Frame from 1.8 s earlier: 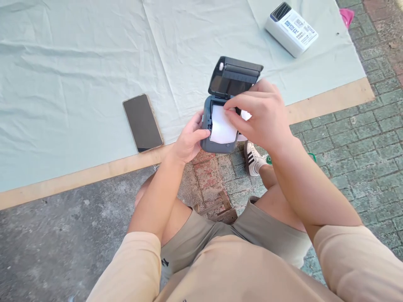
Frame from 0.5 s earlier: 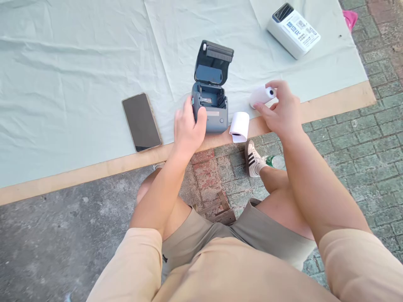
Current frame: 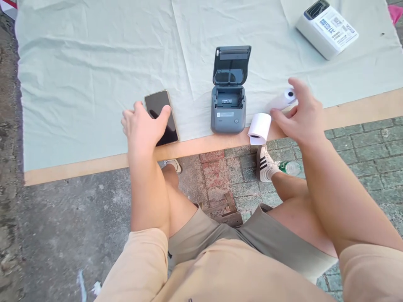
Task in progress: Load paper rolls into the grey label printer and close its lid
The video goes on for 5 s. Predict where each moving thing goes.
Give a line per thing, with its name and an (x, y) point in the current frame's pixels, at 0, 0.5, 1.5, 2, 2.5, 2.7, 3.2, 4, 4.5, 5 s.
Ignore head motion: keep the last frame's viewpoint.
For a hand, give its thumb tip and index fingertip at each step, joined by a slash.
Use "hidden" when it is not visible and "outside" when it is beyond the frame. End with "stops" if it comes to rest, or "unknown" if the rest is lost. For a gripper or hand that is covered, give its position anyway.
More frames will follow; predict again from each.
smartphone in gold case: (162, 117) (145, 102) (187, 112) (194, 112) (193, 110) (193, 110) (192, 109) (191, 111) (169, 110) (163, 111)
left hand: (172, 110)/(154, 106) (174, 102)/(169, 86) (182, 114)/(201, 105) (156, 90)/(205, 106) (152, 93)/(204, 97) (155, 95)/(205, 96) (162, 93)/(203, 97) (185, 104)/(201, 102) (159, 94)/(170, 100) (179, 78)/(184, 83)
right hand: (274, 114)/(285, 82) (295, 102)/(305, 77) unknown

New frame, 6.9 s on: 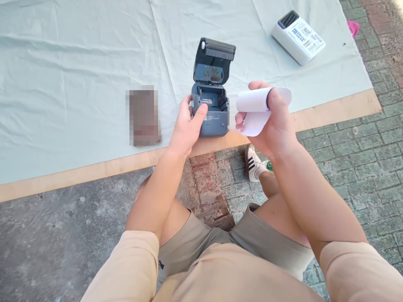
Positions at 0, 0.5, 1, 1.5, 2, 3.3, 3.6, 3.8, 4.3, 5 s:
grey label printer: (210, 109) (203, 106) (203, 106) (203, 106) (203, 106) (200, 111) (198, 115) (201, 113) (200, 116) (187, 111)
white paper roll with wide black core: (254, 102) (231, 125) (201, 127) (222, 138) (223, 94) (209, 87) (205, 87) (201, 81) (201, 102) (185, 103)
left hand: (206, 98)/(200, 96) (233, 146)/(229, 109) (202, 135)/(200, 113) (222, 143)/(227, 132) (236, 71)/(230, 98) (192, 91)/(183, 123) (183, 87)/(190, 104) (184, 88)/(193, 100) (185, 92)/(191, 103) (178, 99)/(186, 100)
right hand: (264, 91)/(245, 94) (228, 139)/(223, 112) (209, 151)/(204, 126) (221, 144)/(226, 135) (222, 108)/(220, 95) (205, 94)/(202, 91) (200, 92)/(197, 87) (195, 90)/(193, 77) (200, 106)/(194, 103) (190, 108)/(190, 117)

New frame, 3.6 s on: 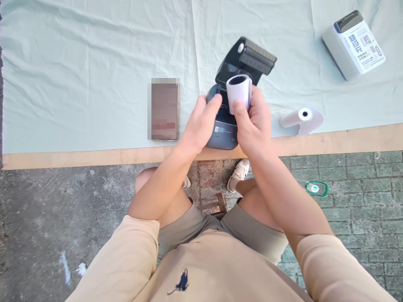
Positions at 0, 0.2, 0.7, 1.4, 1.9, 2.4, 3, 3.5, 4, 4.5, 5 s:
grey label printer: (223, 119) (226, 117) (224, 119) (213, 114) (216, 115) (220, 116) (219, 115) (221, 116) (225, 120) (217, 111) (219, 112)
white paper roll with wide black core: (239, 92) (238, 87) (228, 104) (213, 104) (217, 111) (220, 130) (218, 130) (222, 109) (230, 117) (266, 87) (257, 94)
left hand: (213, 86)/(216, 105) (213, 87)/(219, 101) (213, 91)/(216, 103) (208, 100)/(212, 99) (217, 115)/(211, 100) (220, 123)/(215, 107) (200, 99)/(212, 103) (202, 96)/(214, 100) (224, 116)/(220, 105) (206, 101)/(211, 103) (206, 101)/(213, 101)
right hand: (235, 98)/(228, 88) (230, 96)/(227, 79) (224, 108)/(220, 103) (216, 111)/(213, 119) (232, 98)/(232, 116) (240, 82)/(240, 61) (221, 111)/(224, 79) (239, 73)/(240, 93) (234, 117)/(229, 104) (257, 84)/(256, 80) (250, 106)/(256, 84)

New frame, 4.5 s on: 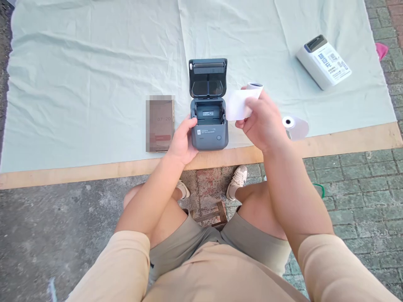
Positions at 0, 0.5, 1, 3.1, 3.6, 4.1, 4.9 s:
white paper roll with narrow core: (289, 123) (289, 123) (289, 123) (216, 126) (215, 141) (215, 137) (214, 118)
white paper roll with wide black core: (251, 101) (246, 106) (241, 117) stops
left hand: (198, 116)/(204, 116) (198, 115)/(205, 114) (198, 114)/(204, 115) (213, 133)/(209, 116) (209, 133)/(207, 116) (193, 113)/(206, 116) (197, 115)/(209, 112)
right hand: (242, 99)/(242, 95) (240, 117)/(244, 97) (317, 112)/(324, 104) unknown

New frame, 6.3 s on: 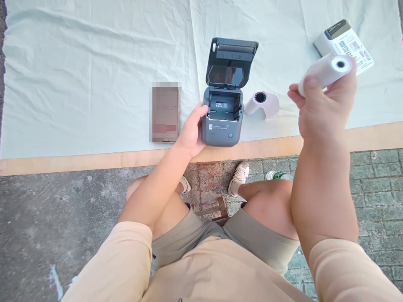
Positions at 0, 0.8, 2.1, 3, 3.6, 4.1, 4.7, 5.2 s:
white paper roll with narrow core: (326, 73) hidden (297, 94) stops
white paper roll with wide black core: (257, 102) (269, 92) (225, 117) (224, 131) (231, 120) (253, 90) (260, 93) (264, 91)
left hand: (208, 98)/(215, 107) (203, 95)/(216, 103) (222, 125)/(216, 105) (204, 103)/(214, 106) (221, 111)/(221, 103) (218, 107)/(217, 105) (210, 102)/(213, 104) (211, 102)/(215, 103)
right hand: (298, 86)/(313, 68) (258, 102)/(275, 73) (266, 78)/(278, 45) (227, 128)/(231, 90) (235, 115)/(223, 105) (249, 109)/(251, 84) (247, 101)/(267, 71) (280, 99)/(316, 72)

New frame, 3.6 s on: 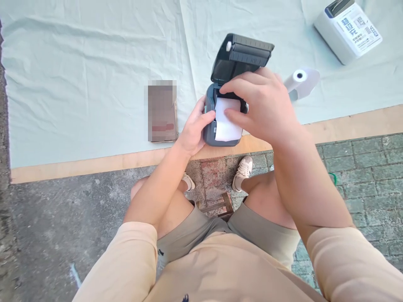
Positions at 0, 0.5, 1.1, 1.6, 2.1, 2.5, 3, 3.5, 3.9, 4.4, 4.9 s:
grey label printer: (224, 116) (222, 113) (217, 109) (219, 108) (220, 111) (220, 112) (221, 113) (222, 107) (221, 102) (217, 101) (220, 104)
white paper roll with narrow core: (296, 81) (296, 81) (296, 81) (295, 79) (224, 92) (219, 104) (224, 127) (225, 118) (223, 117) (219, 113) (221, 92)
white paper roll with wide black core: (228, 113) (247, 79) (257, 82) (261, 80) stops
left hand: (217, 105)/(217, 97) (213, 101)/(213, 99) (204, 97)/(209, 99) (206, 97)/(211, 97) (211, 100)/(210, 96) (209, 99)/(212, 96) (220, 128)/(213, 99) (194, 89)/(214, 94) (191, 90)/(216, 95) (187, 85)/(213, 99) (195, 88)/(218, 100)
right hand: (232, 108)/(219, 99) (245, 101)/(246, 73) (244, 93)/(263, 58) (280, 88)/(318, 55) (228, 96)/(219, 90) (214, 109)/(215, 114) (226, 93)/(231, 61) (222, 94)/(227, 70) (228, 113)/(227, 61) (221, 101)/(237, 84) (232, 95)/(223, 75)

